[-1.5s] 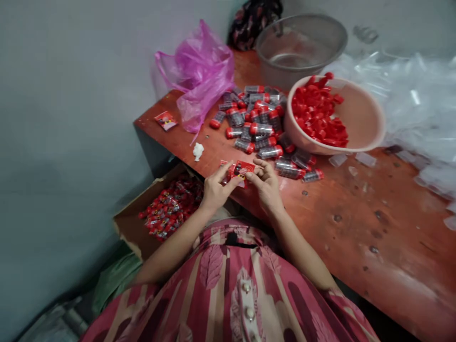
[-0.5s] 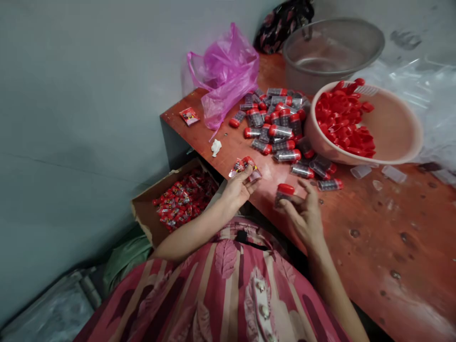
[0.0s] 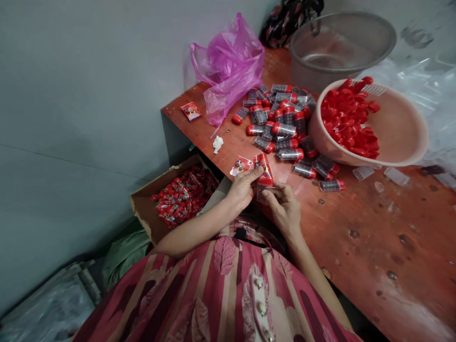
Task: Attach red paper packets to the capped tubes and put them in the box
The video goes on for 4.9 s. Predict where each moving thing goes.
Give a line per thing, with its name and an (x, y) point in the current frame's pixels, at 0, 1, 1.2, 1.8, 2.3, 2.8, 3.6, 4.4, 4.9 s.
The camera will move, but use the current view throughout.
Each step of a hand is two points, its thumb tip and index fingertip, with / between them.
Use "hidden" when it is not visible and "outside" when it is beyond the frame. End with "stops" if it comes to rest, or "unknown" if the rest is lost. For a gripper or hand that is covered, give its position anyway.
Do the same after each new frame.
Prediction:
red paper packet: (263, 169) (265, 166) (261, 166) (255, 162) (254, 170) (229, 183) hidden hidden hidden
red-capped tube of dark beads: (264, 191) (267, 189) (263, 186) (257, 181) (255, 181) (237, 187) hidden hidden hidden
red paper packet: (242, 166) (242, 166) (242, 166) (242, 166) (242, 166) (242, 166) (244, 166) (259, 180) (258, 172)
left hand: (264, 167)/(261, 173) (270, 180)/(268, 184) (266, 175)/(266, 180) (259, 171)/(260, 176) (259, 180)/(262, 185) (241, 189)/(246, 186) (241, 166)/(244, 163) (260, 179)/(246, 188) (260, 168)/(257, 171)
right hand: (265, 193)/(270, 184) (270, 185)/(280, 180) (266, 186)/(275, 181) (260, 192)/(267, 188) (261, 191)/(268, 187) (250, 189)/(254, 187) (256, 177)/(258, 181) (280, 172)/(281, 171) unknown

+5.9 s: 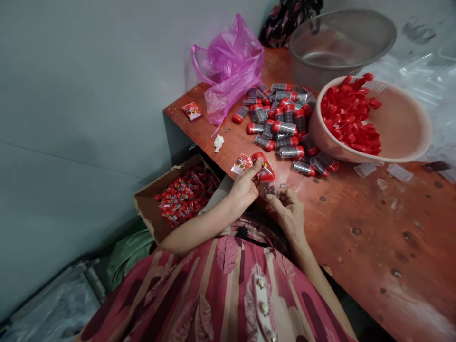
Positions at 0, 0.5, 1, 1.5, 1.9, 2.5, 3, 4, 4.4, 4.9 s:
red paper packet: (263, 166) (264, 163) (264, 164) (265, 164) (264, 169) (194, 169) hidden hidden hidden hidden
red-capped tube of dark beads: (267, 186) (267, 184) (267, 185) (267, 183) (266, 182) (197, 172) hidden hidden hidden hidden
red paper packet: (242, 164) (242, 164) (242, 164) (242, 164) (242, 164) (242, 164) (245, 164) (263, 175) (256, 173) (256, 168)
red-capped tube of dark beads: (319, 166) (319, 166) (319, 166) (319, 166) (319, 166) (319, 166) (319, 166) (321, 180) (322, 184) (305, 186)
red-capped tube of dark beads: (304, 168) (304, 168) (304, 168) (304, 168) (304, 168) (304, 168) (304, 168) (303, 165) (296, 176) (296, 176)
left hand: (262, 160)/(260, 165) (273, 174)/(269, 178) (275, 178)/(272, 182) (268, 176)/(267, 183) (268, 182)/(267, 187) (208, 180)/(221, 177) (244, 166)/(247, 162) (266, 175)/(260, 181) (260, 167)/(257, 171) (253, 162)/(253, 165)
right hand: (269, 195)/(273, 195) (268, 193)/(272, 193) (268, 193)/(271, 193) (269, 191)/(272, 193) (266, 191)/(271, 188) (259, 182)/(257, 181) (259, 178)/(260, 182) (318, 166)/(313, 154) (330, 197)/(322, 189) (300, 192)/(298, 192)

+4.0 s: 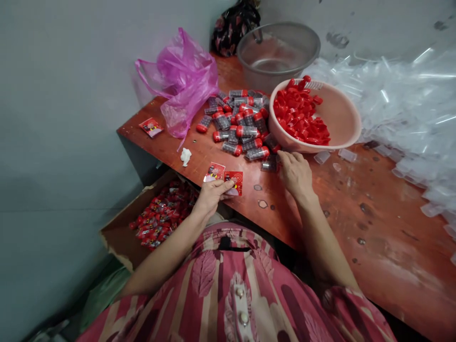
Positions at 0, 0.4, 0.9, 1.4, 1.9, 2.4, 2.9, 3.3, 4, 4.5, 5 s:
red paper packet: (233, 183) (227, 182) (224, 178) (226, 175) (229, 175) (226, 176) (238, 189) (220, 171) (219, 172) (219, 176) (216, 180)
red-capped tube of dark beads: (287, 176) (288, 180) (272, 186) (236, 195) (234, 197) (231, 193) (242, 185) (227, 191) (226, 191) (227, 194) (223, 197)
red-capped tube of dark beads: (269, 165) (265, 177) stops
left hand: (235, 182)/(232, 189) (229, 176)/(228, 179) (222, 171)/(223, 174) (231, 174)/(231, 177) (238, 185)/(238, 195) (234, 183)/(233, 191) (242, 197)/(237, 205) (225, 177)/(229, 182) (230, 180)/(233, 182) (226, 181)/(230, 185) (226, 183)/(227, 188)
right hand: (282, 164)/(276, 153) (297, 190)/(290, 184) (270, 192)/(269, 191) (238, 196)/(237, 194) (238, 195)/(238, 196) (237, 194)/(238, 192) (248, 172)/(247, 176) (232, 200)/(237, 193) (232, 199)/(236, 196) (232, 200)/(236, 198) (230, 204)/(235, 200)

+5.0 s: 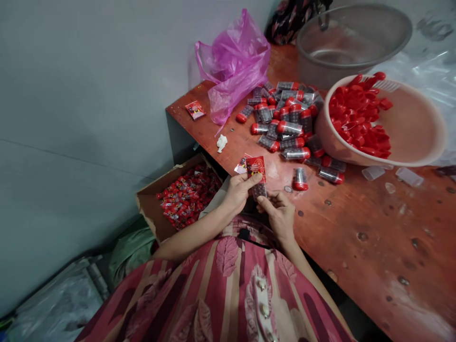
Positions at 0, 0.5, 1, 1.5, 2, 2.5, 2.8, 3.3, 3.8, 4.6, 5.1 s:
red paper packet: (255, 169) (255, 169) (259, 168) (255, 173) (210, 167) hidden hidden hidden hidden hidden hidden
red-capped tube of dark beads: (258, 188) (258, 188) (262, 185) (258, 189) (217, 172) hidden hidden hidden hidden hidden hidden
red paper packet: (242, 164) (242, 164) (242, 164) (242, 164) (242, 164) (248, 164) (260, 165) (268, 180) (257, 170) (272, 167) (272, 169)
red-capped tube of dark beads: (300, 179) (300, 179) (300, 179) (300, 179) (300, 179) (300, 179) (300, 179) (295, 183) (291, 188) (274, 188) (273, 191)
left hand: (263, 175)/(261, 181) (261, 178)/(259, 186) (259, 178)/(261, 187) (261, 180)/(260, 188) (217, 174)/(227, 175) (248, 168)/(249, 162) (255, 172)/(259, 166) (267, 182)/(257, 189) (258, 165)/(257, 167) (275, 173)/(270, 178) (274, 181)/(269, 188)
right hand: (260, 197)/(265, 195) (260, 196)/(263, 194) (264, 194)/(268, 193) (260, 196)/(264, 193) (262, 192)/(269, 185) (267, 185)/(267, 184) (266, 170)/(270, 164) (292, 177)/(283, 169) (290, 193)/(288, 187) (272, 190)/(273, 189) (271, 192)/(271, 192)

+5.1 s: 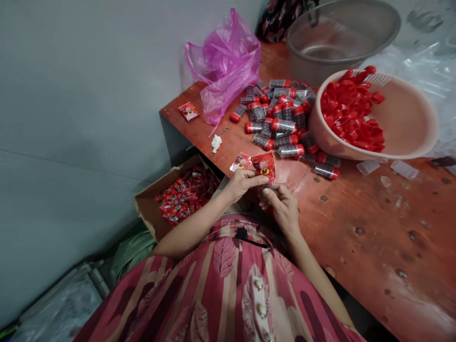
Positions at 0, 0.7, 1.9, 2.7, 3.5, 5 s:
red paper packet: (264, 167) (257, 166) (245, 167) (199, 169) hidden hidden
red-capped tube of dark beads: (266, 189) (259, 188) (253, 184) (209, 174) hidden hidden
red paper packet: (241, 163) (241, 163) (241, 163) (241, 163) (255, 164) (249, 164)
red-capped tube of dark beads: (326, 171) (326, 171) (326, 171) (326, 171) (326, 171) (283, 190)
left hand: (268, 179)/(263, 186) (265, 177)/(261, 187) (254, 177)/(255, 180) (208, 177)/(220, 175) (249, 172)/(252, 164) (248, 162)/(249, 164)
right hand: (265, 190)/(266, 190) (262, 187)/(261, 191) (258, 192)/(264, 188) (252, 188)/(257, 182) (258, 171)/(263, 162) (282, 190)/(286, 184)

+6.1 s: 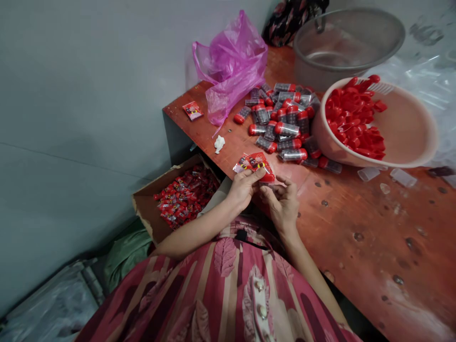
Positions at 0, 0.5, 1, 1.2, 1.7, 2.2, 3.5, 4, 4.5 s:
red paper packet: (261, 167) (262, 168) (264, 168) (267, 172) (262, 158) (264, 156) (295, 159) (290, 172) (284, 184)
red-capped tube of dark beads: hidden (265, 189) (264, 188) (266, 189) (268, 186) (268, 181) (313, 181) (312, 174) (293, 166)
left hand: (267, 170)/(264, 174) (271, 178)/(271, 182) (272, 184)/(270, 185) (271, 184)/(270, 186) (261, 160)/(271, 165) (265, 158)/(273, 164) (298, 163)/(293, 148) (296, 170)/(300, 162) (288, 165)/(290, 160)

